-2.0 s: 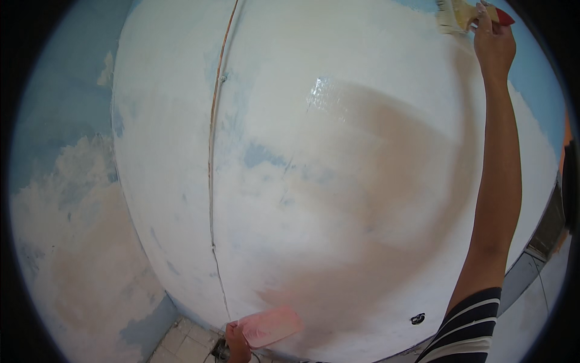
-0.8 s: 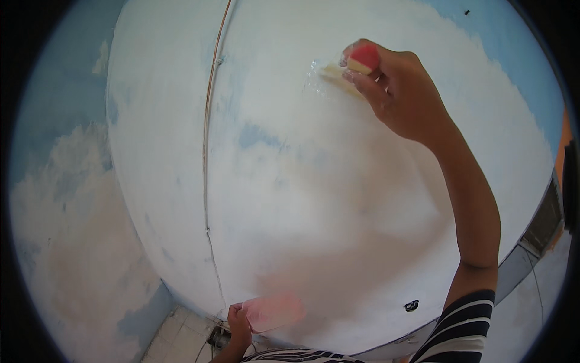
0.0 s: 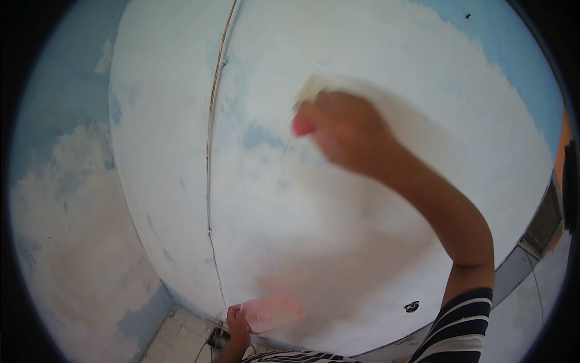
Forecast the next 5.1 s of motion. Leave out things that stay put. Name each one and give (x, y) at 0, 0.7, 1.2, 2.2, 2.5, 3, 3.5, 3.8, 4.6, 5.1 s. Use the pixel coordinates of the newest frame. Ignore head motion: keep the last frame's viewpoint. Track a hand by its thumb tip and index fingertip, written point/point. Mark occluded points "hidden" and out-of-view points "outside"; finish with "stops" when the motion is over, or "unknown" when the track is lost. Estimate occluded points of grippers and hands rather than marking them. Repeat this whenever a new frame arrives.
paintbrush with red-tipped wooden handle: (308, 102) (352, 43) (292, 264) (312, 312) (301, 316) (297, 315) (296, 303) (298, 289) (297, 139) (299, 55)
pink plastic paint container: (271, 313) (273, 316) (268, 316) (289, 302) (286, 301) (285, 300) (264, 297) (252, 295) (249, 281) (248, 288)
left hand: (243, 310)/(244, 307) (243, 314)/(245, 312) (241, 316)/(240, 314) (259, 298)/(251, 288) (259, 302)/(248, 290) (260, 304)/(248, 293) (238, 299)/(231, 293) (222, 298)/(223, 294) (216, 285)/(219, 284) (217, 291)/(219, 290)
right hand: (316, 120)/(311, 118) (362, 60)/(350, 51) (298, 271)/(298, 263) (324, 325)/(323, 318) (315, 327)/(309, 321) (311, 325)/(306, 320) (311, 320)/(311, 316) (312, 308)/(316, 305) (322, 140)/(332, 133) (292, 35)/(293, 35)

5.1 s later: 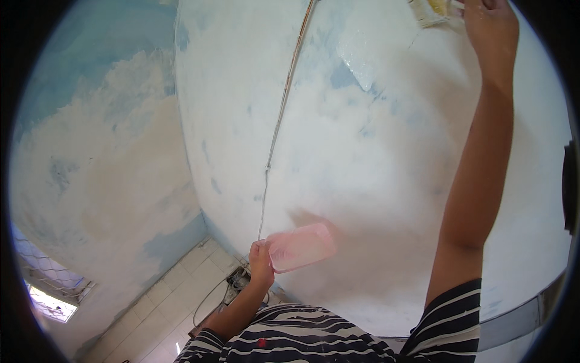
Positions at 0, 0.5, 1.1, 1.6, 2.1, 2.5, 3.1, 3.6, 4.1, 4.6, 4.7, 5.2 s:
paintbrush with red-tipped wooden handle: (444, 6) outside outside (331, 115) outside outside (339, 32) outside hidden (342, 58) (413, 9) (393, 21)
pink plastic paint container: (301, 247) (293, 247) (289, 249) (286, 249) (281, 254) (284, 253) (285, 253) (286, 253) (291, 261) (293, 263) (290, 263) (287, 263)
left hand: (266, 242)/(268, 242) (260, 241)/(262, 241) (256, 244)/(257, 244) (254, 244)/(254, 244) (248, 251)/(249, 250) (250, 250)/(251, 249) (254, 249)/(256, 248) (254, 248)/(262, 245) (260, 256)/(263, 256) stops
right hand: outside outside outside (340, 125)/(328, 113) outside outside (345, 35)/(341, 31) (420, 3)/outside unknown

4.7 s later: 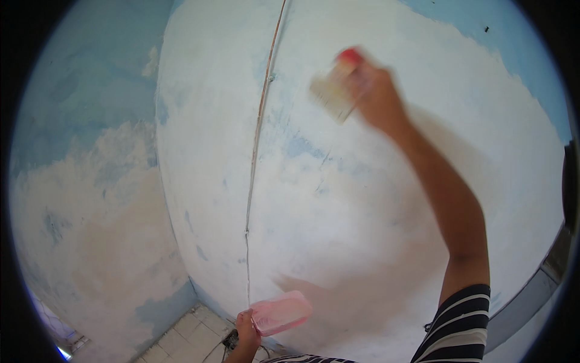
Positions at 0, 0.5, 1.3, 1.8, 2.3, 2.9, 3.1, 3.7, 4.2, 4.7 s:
paintbrush with red-tipped wooden handle: (342, 80) (327, 95) (321, 301) (299, 319) (303, 307) (304, 306) (300, 308) (301, 315) (289, 322) (291, 322)
pink plastic paint container: (281, 313) (278, 313) (283, 307) (295, 302) (290, 301) (286, 309) (287, 308) (292, 314) stops
left hand: (250, 310)/(252, 310) (250, 309)/(252, 310) (251, 308)/(245, 301) (264, 303)/(255, 290) (259, 301)/(253, 292) (256, 308)/(251, 300) (256, 308)/(251, 301) (261, 317)/(254, 308) (259, 319)/(249, 308) (259, 320)/(249, 309)
right hand: (337, 73)/(340, 71) (328, 110)/(317, 100) (340, 296)/(344, 287) (309, 326)/(306, 320) (314, 312)/(312, 306) (315, 312)/(314, 309) (311, 316)/(313, 312) (314, 323)/(312, 319) (306, 334)/(303, 330) (308, 332)/(304, 329)

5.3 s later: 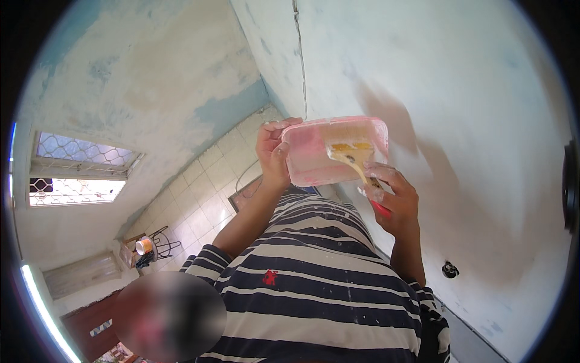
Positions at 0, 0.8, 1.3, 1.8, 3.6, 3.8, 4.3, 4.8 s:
paintbrush with red-tipped wooden handle: (357, 164) (348, 146) (357, 127) (367, 113) hidden hidden hidden outside
pink plastic paint container: (335, 151) (317, 133) (301, 126) (302, 136) (313, 123) stops
left hand: (286, 142)/(286, 125) (271, 125)/(271, 111) (263, 121)/(262, 115) (262, 129)/(265, 127) (285, 124)/(281, 117) (283, 122)/(283, 118) (278, 124)/(281, 120) (275, 122)/(277, 121)
right hand: (364, 193)/(365, 188) (355, 174)/(353, 167) (387, 145)/(393, 138) (409, 132)/(411, 124) unknown

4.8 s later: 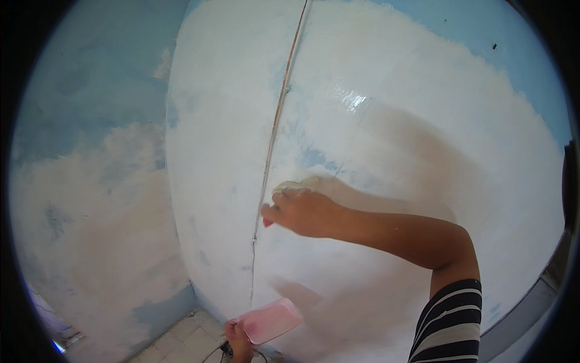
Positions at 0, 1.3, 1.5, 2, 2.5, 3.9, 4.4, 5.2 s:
paintbrush with red-tipped wooden handle: (285, 195) (333, 129) (299, 205) (347, 94) (284, 183) (379, 89) (441, 24) (426, 72)
pink plastic paint container: (271, 320) (267, 322) (270, 323) (259, 327) (262, 326) (266, 320) (268, 324) (275, 322)
right hand: (281, 206)/(277, 201) (328, 153)/(326, 138) (283, 232)/(279, 224) (346, 78)/(349, 72) (289, 188)/(297, 181) (391, 91)/(385, 84) (439, 28)/(433, 21) (433, 87)/(424, 79)

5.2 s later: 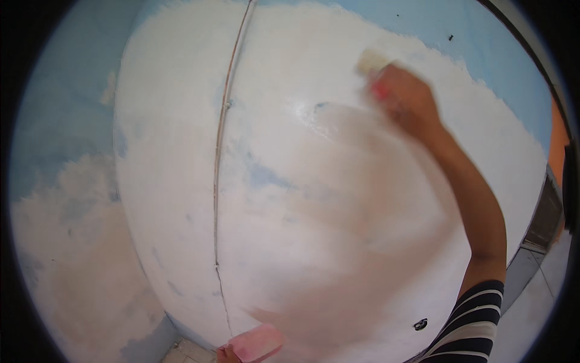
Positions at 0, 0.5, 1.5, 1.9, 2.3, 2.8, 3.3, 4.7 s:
paintbrush with red-tipped wooden handle: (376, 75) (447, 52) (438, 174) (395, 302) (379, 319) (354, 345) (345, 353) (357, 329)
pink plastic paint container: (256, 343) (271, 345) (311, 345) (320, 341) (321, 343) (328, 341) (329, 342) (322, 350)
left hand: (230, 346)/(231, 346) (247, 345)/(244, 344) (288, 348)/(286, 347) (292, 343)/(290, 342) (291, 346)/(287, 341) (302, 345)/(288, 336) (304, 350)/(287, 342) (299, 356)/(293, 347)
right hand: (384, 91)/(374, 83) (465, 33)/(466, 28) (431, 212)/(432, 199) (405, 310)/(408, 301) (397, 317)/(401, 308) (366, 352)/(363, 348) (355, 357)/(353, 352) (363, 325)/(364, 317)

